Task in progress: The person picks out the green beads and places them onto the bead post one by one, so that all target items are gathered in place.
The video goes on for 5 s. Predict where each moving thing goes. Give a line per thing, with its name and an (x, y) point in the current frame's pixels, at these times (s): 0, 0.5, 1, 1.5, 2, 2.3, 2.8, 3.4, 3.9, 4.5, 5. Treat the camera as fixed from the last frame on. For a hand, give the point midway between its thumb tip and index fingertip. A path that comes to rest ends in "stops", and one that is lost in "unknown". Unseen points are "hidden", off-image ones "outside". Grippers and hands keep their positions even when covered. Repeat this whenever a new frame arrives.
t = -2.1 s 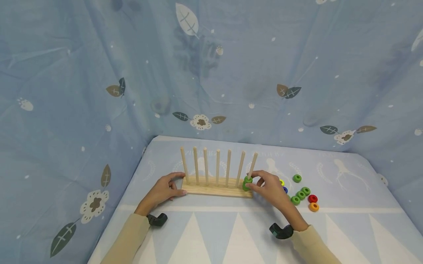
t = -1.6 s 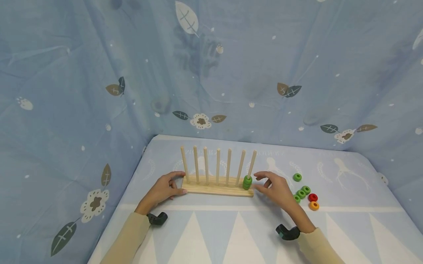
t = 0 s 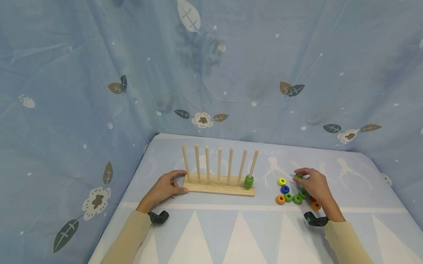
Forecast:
green wooden bead: (299, 176) (299, 177) (299, 176) (299, 176) (300, 175) (301, 174) (300, 173) (294, 167) (290, 163) (284, 158) (279, 155)
right hand: (293, 177) (296, 176) (297, 178) (297, 177) (297, 177) (298, 176) (297, 174) (291, 167) (287, 163) (281, 159) (275, 156)

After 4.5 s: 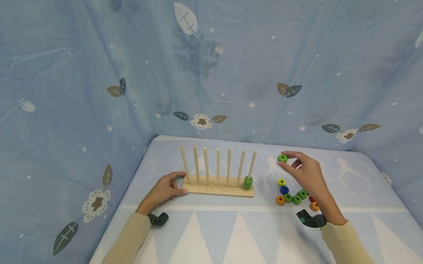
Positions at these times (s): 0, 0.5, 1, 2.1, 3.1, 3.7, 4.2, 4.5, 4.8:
green wooden bead: (282, 158) (277, 155) (270, 152) (259, 149) (255, 151) (255, 155) (253, 163) (251, 170) (250, 174)
right hand: (279, 160) (273, 157) (267, 154) (256, 150) (252, 153) (251, 157) (250, 165) (248, 172) (246, 176)

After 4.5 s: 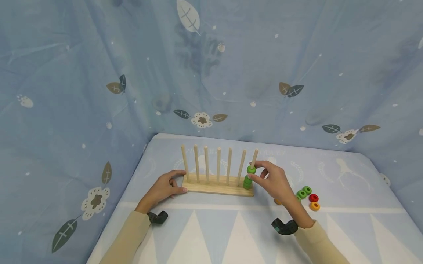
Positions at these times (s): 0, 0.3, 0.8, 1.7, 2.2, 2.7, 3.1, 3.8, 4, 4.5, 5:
green wooden bead: (288, 197) (288, 197) (288, 197) (288, 197) (288, 197) (287, 196) (287, 197) (288, 194) (288, 193) (291, 187) (288, 181)
right hand: (248, 171) (247, 175) (246, 177) (270, 184) (284, 194) (286, 198) (285, 198) (285, 195) (286, 193) (288, 188) (285, 182)

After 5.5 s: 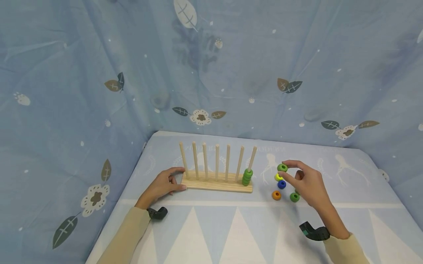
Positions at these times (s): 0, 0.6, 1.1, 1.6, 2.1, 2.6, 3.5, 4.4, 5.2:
green wooden bead: (282, 168) (276, 159) (270, 153) (267, 148) (261, 145) (257, 145) (254, 156) (249, 169) (249, 169)
right hand: (280, 170) (274, 161) (268, 155) (264, 150) (258, 147) (254, 147) (251, 159) (247, 171) (266, 170)

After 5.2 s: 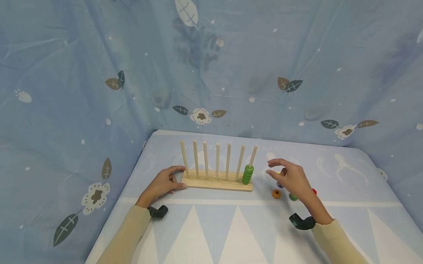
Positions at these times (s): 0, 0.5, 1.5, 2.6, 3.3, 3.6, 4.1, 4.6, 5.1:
green wooden bead: (305, 185) (305, 185) (305, 185) (307, 180) (306, 170) (303, 167) (297, 162) (288, 157) (280, 153)
right hand: (266, 169) (285, 172) (303, 183) (305, 182) (303, 172) (301, 169) (295, 163) (285, 158) (278, 155)

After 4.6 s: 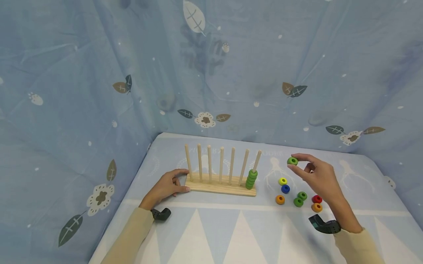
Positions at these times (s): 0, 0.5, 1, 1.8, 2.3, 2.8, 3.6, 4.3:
green wooden bead: (293, 161) (285, 157) (279, 154) (266, 149) (262, 148) (259, 153) (256, 164) (254, 169)
right hand: (290, 162) (283, 159) (276, 156) (263, 151) (259, 151) (255, 155) (253, 167) (252, 172)

